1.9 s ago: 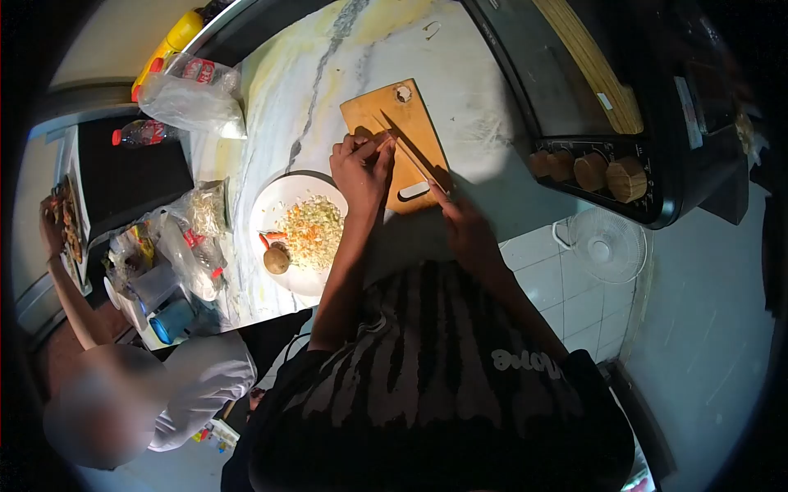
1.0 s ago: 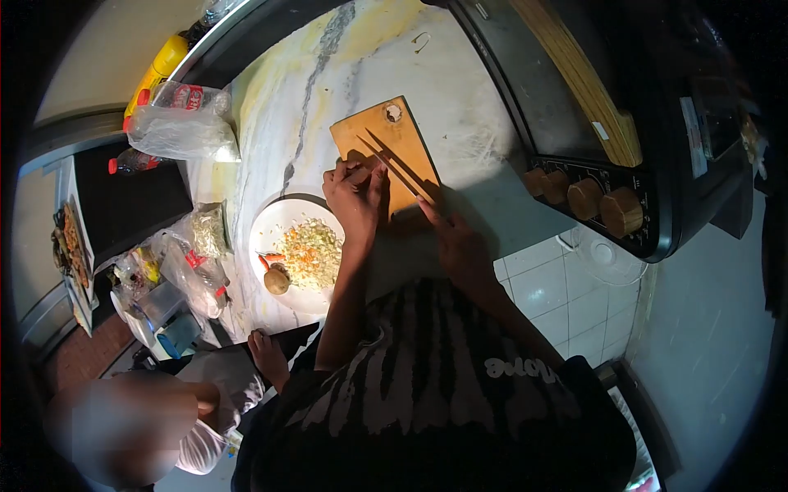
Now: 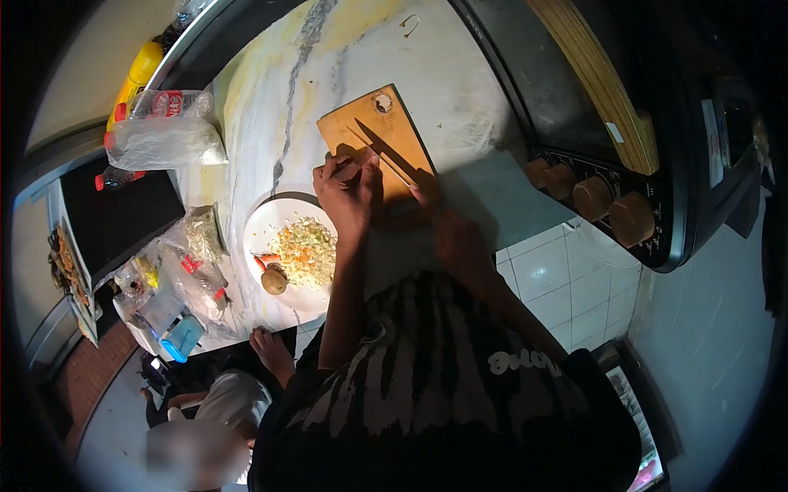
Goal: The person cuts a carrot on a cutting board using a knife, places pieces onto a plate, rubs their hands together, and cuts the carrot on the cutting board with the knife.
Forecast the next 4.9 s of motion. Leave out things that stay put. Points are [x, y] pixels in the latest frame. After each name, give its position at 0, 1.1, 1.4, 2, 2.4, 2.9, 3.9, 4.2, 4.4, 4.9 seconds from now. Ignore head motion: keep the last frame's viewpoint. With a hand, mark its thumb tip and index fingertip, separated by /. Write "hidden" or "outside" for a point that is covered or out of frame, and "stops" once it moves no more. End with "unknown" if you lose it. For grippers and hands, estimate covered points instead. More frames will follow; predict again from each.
kitchen knife: [398, 171] [425, 183] [424, 169] [452, 156] [412, 148] [387, 150] [386, 154] [383, 150] [395, 142] [394, 157]
small carrot piece: [362, 154] [369, 153] [358, 134] [358, 133] [355, 135] [355, 137] [351, 141] [349, 139] [352, 142] [357, 145]
left hand: [373, 158]/[365, 149] [374, 155]/[365, 138] [362, 131]/[353, 126] [358, 132]/[350, 120] [357, 135]/[347, 122] [362, 138]/[352, 129] stops
right hand: [441, 223]/[417, 186] [448, 202]/[433, 183] [459, 196]/[445, 172] [474, 185]/[464, 164] [443, 181]/[427, 160] [429, 184]/[403, 160] [421, 185]/[398, 157] [422, 187]/[398, 155] [436, 184]/[412, 151] [431, 187]/[411, 161]

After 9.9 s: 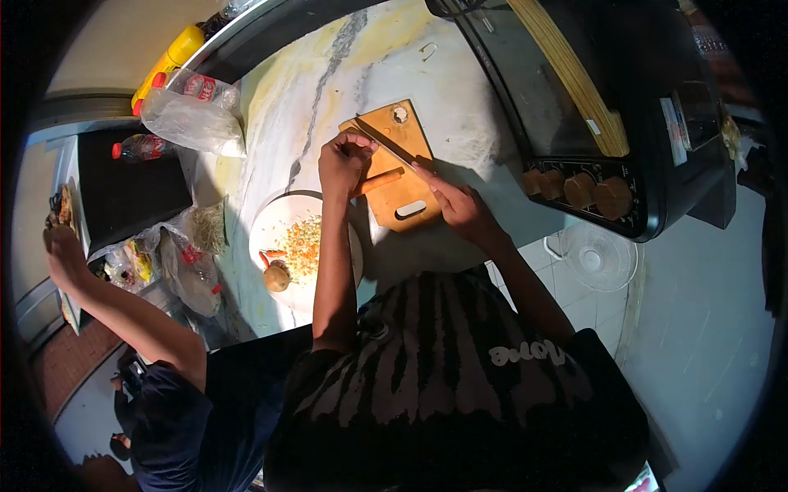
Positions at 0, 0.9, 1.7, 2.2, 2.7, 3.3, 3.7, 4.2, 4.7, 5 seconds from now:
kitchen knife: [405, 160] [405, 161] [406, 165] [417, 171] [453, 180] [441, 178] [442, 178] [443, 177] [400, 211] [372, 233]
left hand: [372, 143]/[365, 143] [373, 144]/[360, 149] [370, 171]/[371, 151] [365, 160]/[359, 132] [374, 150]/[363, 134] [375, 146]/[371, 137] [377, 142]/[371, 137] [375, 139]/[367, 133] [319, 192]/[311, 188] [300, 224]/[295, 219]
right hand: [435, 184]/[417, 162] [439, 191]/[419, 166] [440, 193]/[420, 166] [446, 197]/[432, 173] [475, 190]/[472, 184] [467, 187]/[455, 173] [470, 187]/[459, 173] [468, 185]/[456, 172] [430, 213]/[416, 200] [397, 228]/[384, 219]

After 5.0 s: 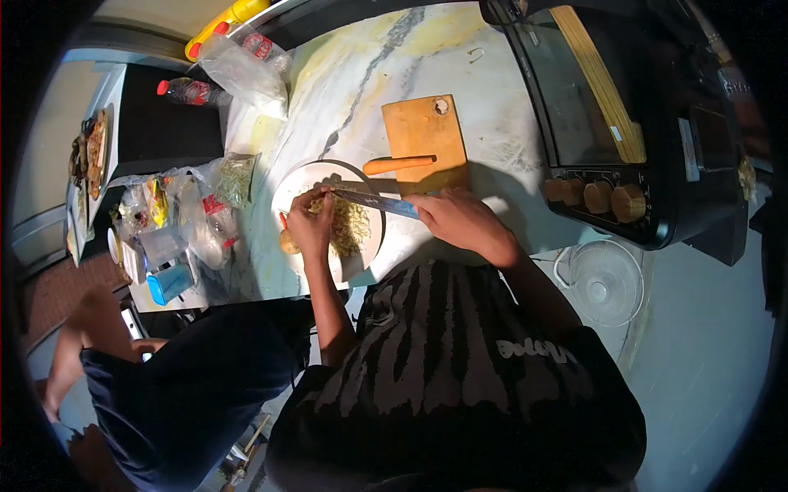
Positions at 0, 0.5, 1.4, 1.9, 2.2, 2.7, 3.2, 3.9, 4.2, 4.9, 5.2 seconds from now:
kitchen knife: [398, 208] [390, 208] [478, 146] [462, 153] [456, 151] [452, 153] [448, 140] stops
left hand: [328, 191]/[323, 185] [318, 193]/[309, 187] [423, 129]/[423, 112] [422, 123]/[419, 118] [422, 123]/[419, 119] [422, 123]/[418, 121] stops
right hand: [422, 207]/[411, 197] [411, 203]/[403, 196] [496, 172]/[492, 154] [484, 185]/[477, 162] [479, 186]/[470, 163] [470, 188]/[463, 163] [468, 178]/[459, 149] stops

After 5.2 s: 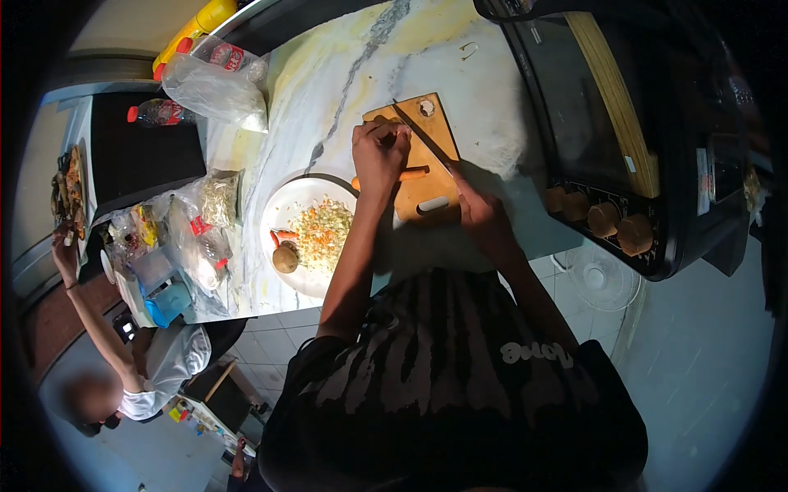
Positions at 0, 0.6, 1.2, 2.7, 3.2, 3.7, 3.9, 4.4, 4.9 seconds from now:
kitchen knife: [440, 154] [439, 154] [442, 154] [455, 159] [450, 154] [453, 163] [453, 164] [455, 162] [466, 168]
left hand: [406, 130]/[403, 126] [408, 131]/[390, 116] [408, 131]/[382, 114] [407, 130]/[390, 116] [389, 128]/[385, 123] [402, 140]/[407, 128] [398, 138]/[407, 124] [392, 136]/[400, 118] [403, 136]/[395, 120]
right hand: [462, 190]/[452, 164] [464, 188]/[452, 165] [469, 181]/[456, 164] [477, 176]/[472, 167] [479, 184]/[473, 161] [479, 187]/[471, 161] [480, 186]/[472, 162] [481, 188]/[474, 164] [492, 183]/[478, 162]

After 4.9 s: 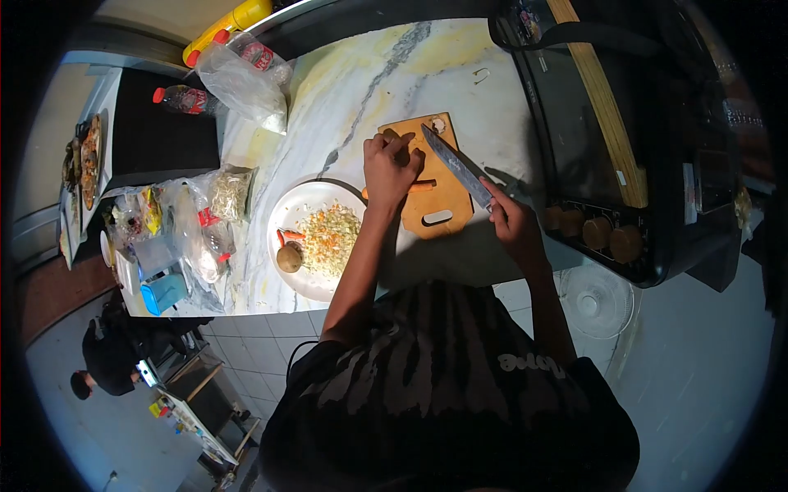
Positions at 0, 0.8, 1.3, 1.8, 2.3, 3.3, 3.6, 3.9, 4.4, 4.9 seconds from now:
kitchen knife: [472, 183] [458, 188] [450, 192] [369, 247] [371, 250] [489, 184] [482, 190] [501, 203] [486, 202] [474, 206]
left hand: [415, 150]/[409, 134] [415, 148]/[416, 142] [401, 144]/[404, 136] [306, 223]/[299, 218] [296, 232]/[291, 222] [425, 200]/[427, 183] [428, 197]/[429, 181] [435, 162]/[430, 145] [445, 175]/[443, 163] [448, 180]/[446, 172]
right hand: [495, 198]/[483, 179] [488, 212]/[473, 184] [474, 207]/[461, 187] [393, 249]/[372, 233] [394, 255]/[375, 237] [496, 204]/[489, 197] [491, 212]/[484, 205] [507, 225]/[502, 220] [496, 231]/[495, 211] [490, 235]/[484, 208]

